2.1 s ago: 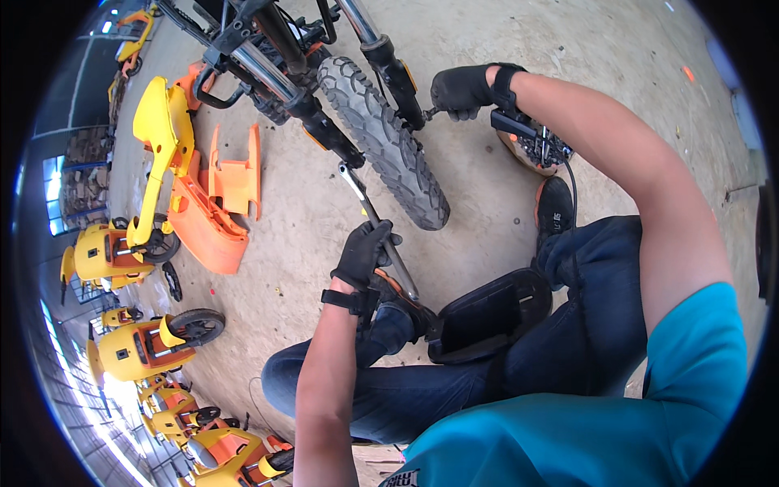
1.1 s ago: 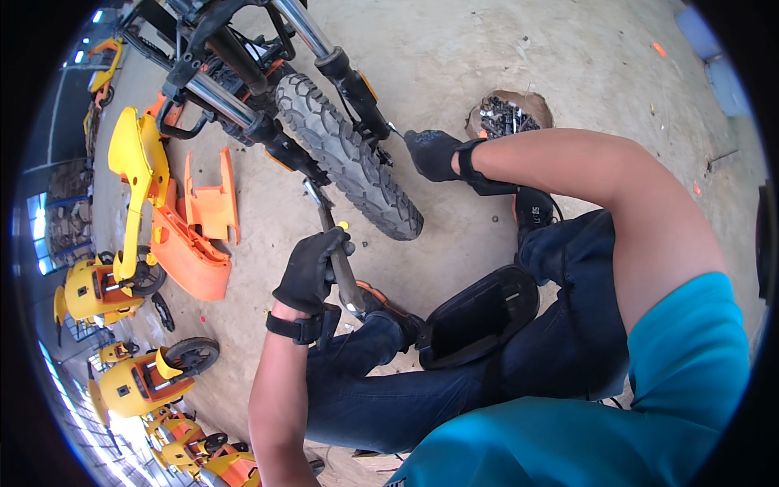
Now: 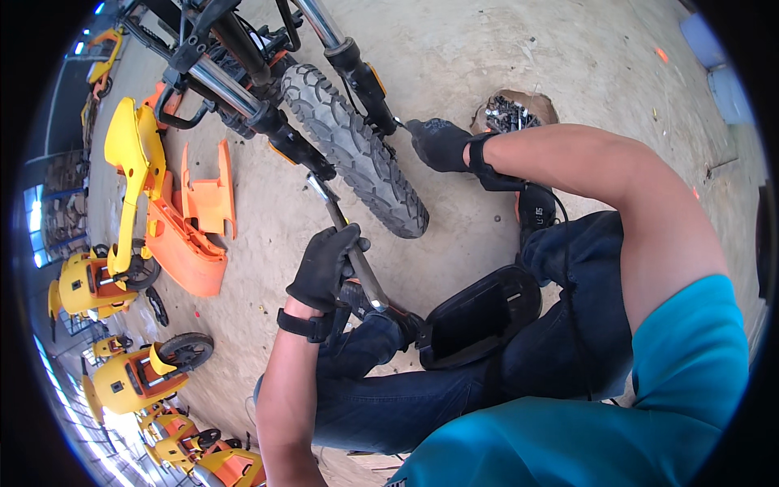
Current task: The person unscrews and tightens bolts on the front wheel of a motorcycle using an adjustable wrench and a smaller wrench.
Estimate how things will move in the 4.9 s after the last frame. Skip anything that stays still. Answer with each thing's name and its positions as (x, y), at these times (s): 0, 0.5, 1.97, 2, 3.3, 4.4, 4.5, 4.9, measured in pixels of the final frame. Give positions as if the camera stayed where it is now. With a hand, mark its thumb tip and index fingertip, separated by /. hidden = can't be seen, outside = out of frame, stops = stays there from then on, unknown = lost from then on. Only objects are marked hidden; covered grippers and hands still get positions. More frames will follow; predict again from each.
large adjustable wrench: (343, 234) (343, 234) (353, 208) (356, 205) (355, 233) (300, 242) stops
left hand: (349, 230)/(364, 234) (351, 229)/(364, 231) (378, 210)/(370, 203) (378, 207)/(371, 200) (368, 237)/(369, 231) (301, 222)/(321, 232) (298, 217)/(320, 228) (307, 218)/(325, 227)
right hand: (417, 143)/(413, 132) (415, 142)/(414, 136) (418, 140)/(423, 135) (419, 139)/(425, 134) (423, 137)/(425, 129) (433, 142)/(427, 136) stops

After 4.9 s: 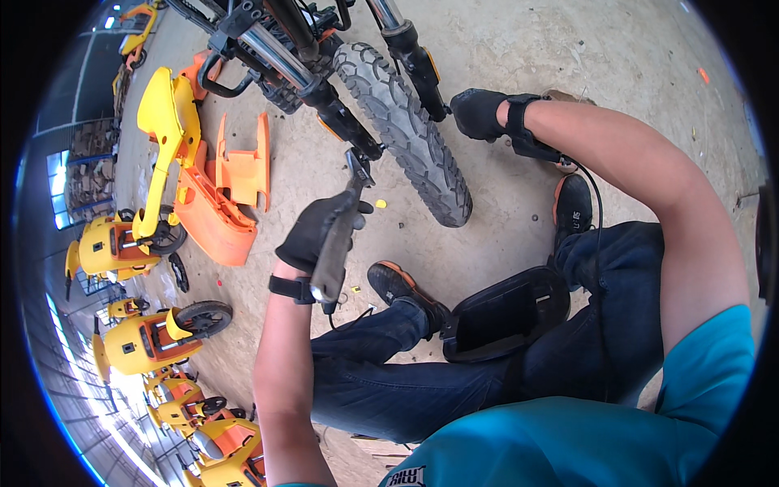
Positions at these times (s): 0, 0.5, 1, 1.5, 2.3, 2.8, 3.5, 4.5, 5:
large adjustable wrench: (342, 217) (364, 217) (375, 222) (394, 225) (391, 214) (405, 211) (392, 194) (296, 194) (263, 235)
small silver open-end wrench: (449, 111) (450, 110) (450, 110) (452, 109) (451, 109) (453, 111) (453, 108) (477, 110) (460, 125)
left hand: (352, 195)/(368, 206) (369, 192)/(383, 205) (378, 198)/(391, 210) (403, 217)/(402, 217) (405, 217)/(403, 217) (417, 210)/(414, 206) (409, 198)/(402, 192) (310, 188)/(313, 189) (282, 212)/(305, 191)
right hand: (482, 136)/(477, 127) (482, 135)/(476, 128) (471, 126)/(477, 122) (482, 127)/(480, 122) (472, 126)/(476, 120) (467, 121)/(470, 120) (469, 111)/(479, 112) (490, 113)/(498, 108) (482, 141)/(489, 140)

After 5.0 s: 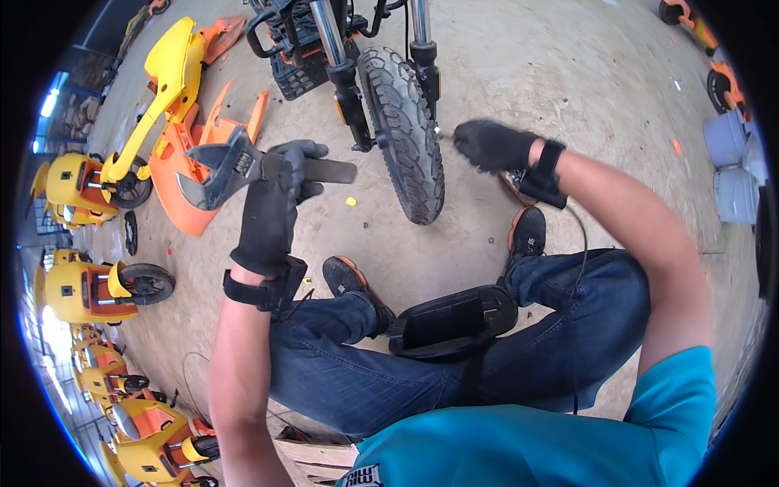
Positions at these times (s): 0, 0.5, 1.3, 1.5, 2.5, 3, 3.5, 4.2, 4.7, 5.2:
large adjustable wrench: (265, 168) (296, 167) (337, 210) (334, 216) (323, 190) (332, 190) (331, 184) (347, 191) stops
small silver open-end wrench: (450, 136) (453, 189) (463, 176) (463, 177) (463, 180) (461, 183) (457, 183) (464, 141) (448, 132) (445, 131)
left hand: (294, 149)/(314, 144) (309, 155)/(326, 156) (339, 184)/(350, 192) (348, 192)/(356, 203) (335, 172)/(344, 181) (347, 175)/(351, 183) (347, 168)/(349, 181) (360, 173)/(361, 184) stops
right hand: (465, 153)/(471, 154) (472, 205)/(476, 202) (478, 180)/(482, 179) (478, 182)/(482, 180) (477, 183)/(484, 184) (477, 187)/(481, 187) (476, 194)/(476, 190) (476, 152)/(480, 158) (460, 146)/(464, 150) (453, 157)/(459, 156)

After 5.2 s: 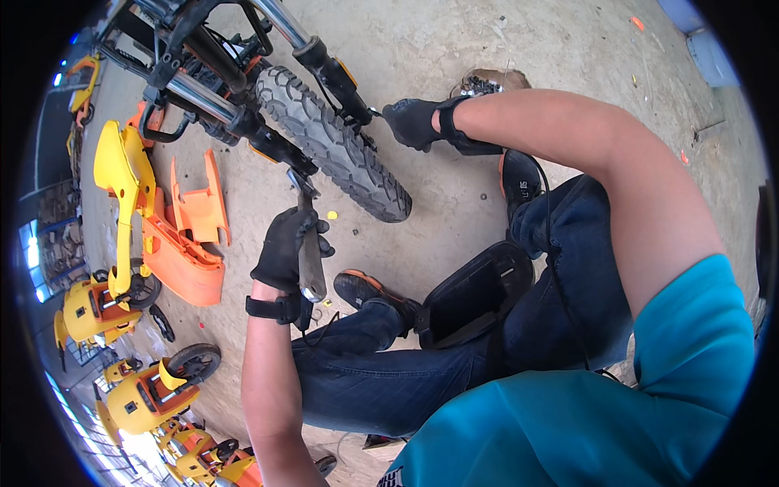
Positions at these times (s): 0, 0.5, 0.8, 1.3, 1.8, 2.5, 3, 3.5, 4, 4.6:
large adjustable wrench: (308, 230) (307, 230) (309, 229) (309, 229) (310, 229) (316, 230) (344, 234) (347, 230) (328, 236) (217, 249)
small silver open-end wrench: (381, 114) (377, 114) (378, 113) (376, 113) (376, 114) hidden hidden hidden hidden (433, 154)
left hand: (309, 211)/(317, 211) (308, 211)/(317, 212) (310, 210)/(318, 211) (311, 210)/(319, 216) (319, 208)/(328, 211) (326, 222)/(335, 222) (363, 232)/(354, 234) (368, 231)/(357, 231) (336, 227)/(337, 229) (223, 241)/(220, 222)
right hand: (401, 138)/(408, 132) (400, 133)/(397, 126) (393, 124)/(392, 119) (390, 135)/(390, 130) (390, 130)/(388, 122) (388, 129)/(391, 123) (392, 126)/(391, 126) (390, 123)/(394, 118) (403, 127)/(408, 122) (448, 152)/(450, 150)

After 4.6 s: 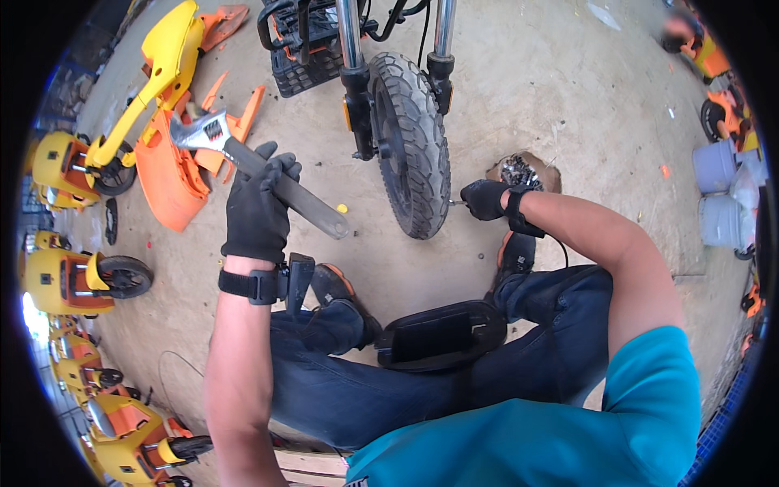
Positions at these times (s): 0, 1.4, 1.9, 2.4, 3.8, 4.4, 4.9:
large adjustable wrench: (256, 169) (313, 118) (348, 151) (355, 152) stops
small silver open-end wrench: (461, 202) (463, 162) (471, 135) (470, 131) (477, 127) (475, 139) (473, 159)
left hand: (270, 165)/(272, 148) (329, 131)/(336, 121) (362, 173)/(369, 162) (352, 174)/(357, 163) stops
right hand: (475, 206)/(477, 205) (454, 177)/(462, 187) (471, 138)/(469, 133) (472, 133)/(479, 140) (487, 133)/(489, 132) (487, 145)/(489, 143) (486, 162)/(487, 160)

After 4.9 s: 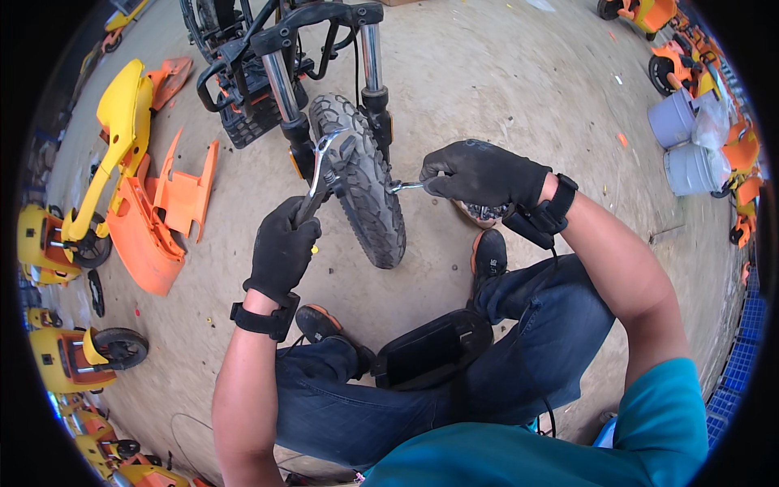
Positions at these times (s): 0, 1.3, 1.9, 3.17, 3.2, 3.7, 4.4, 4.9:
small silver open-end wrench: (422, 185) (424, 208) (411, 201) (413, 220) (412, 223) (403, 246) (394, 249) (395, 253)
right hand: (435, 186)/(437, 182) (437, 215)/(438, 209) (423, 203)/(415, 197) (425, 232)/(433, 239) (422, 235)/(431, 244) (403, 254)/(406, 262) (393, 255)/(395, 266) (396, 258)/(399, 267)

